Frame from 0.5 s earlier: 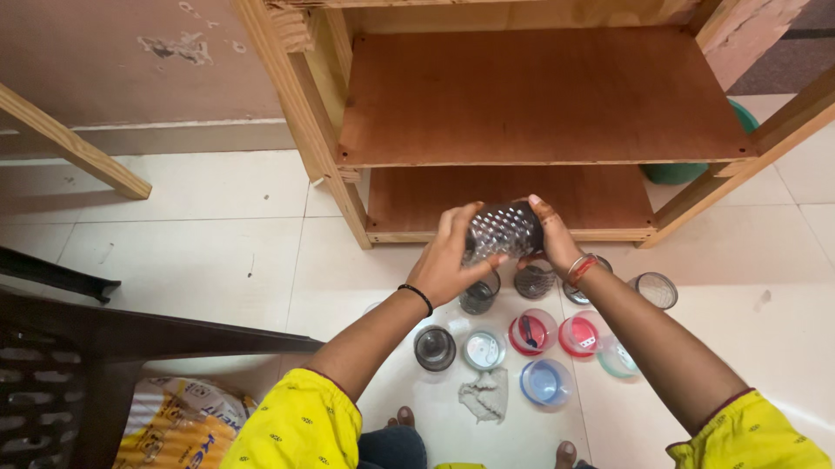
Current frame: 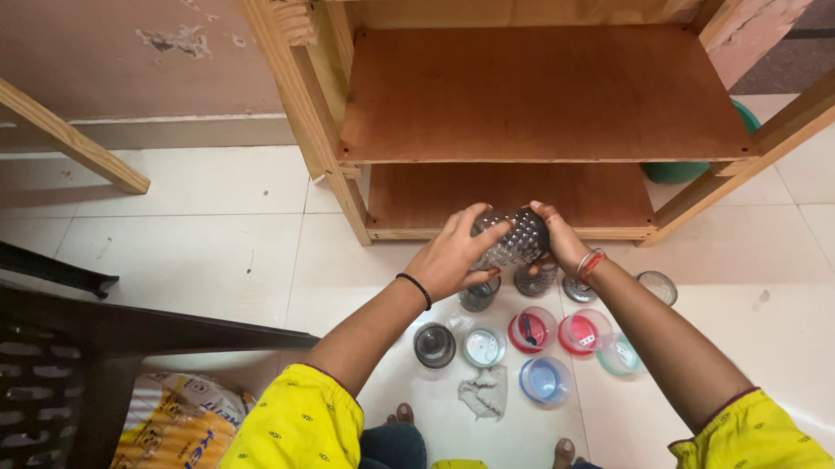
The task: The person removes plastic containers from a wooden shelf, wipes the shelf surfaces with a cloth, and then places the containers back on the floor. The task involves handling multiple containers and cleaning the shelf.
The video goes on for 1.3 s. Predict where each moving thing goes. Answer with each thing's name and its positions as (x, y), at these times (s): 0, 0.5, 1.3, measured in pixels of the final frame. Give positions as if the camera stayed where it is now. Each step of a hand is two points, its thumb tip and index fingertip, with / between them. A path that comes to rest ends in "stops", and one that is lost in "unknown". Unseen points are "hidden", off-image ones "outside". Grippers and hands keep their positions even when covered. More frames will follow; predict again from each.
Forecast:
textured smoky plastic jar with black lid: (509, 238) (513, 240) (484, 213)
left hand: (494, 275)/(509, 224) (505, 286)/(501, 211) (493, 253)/(453, 198)
right hand: (537, 202)/(517, 218) (538, 198)/(532, 200) (486, 214)/(521, 168)

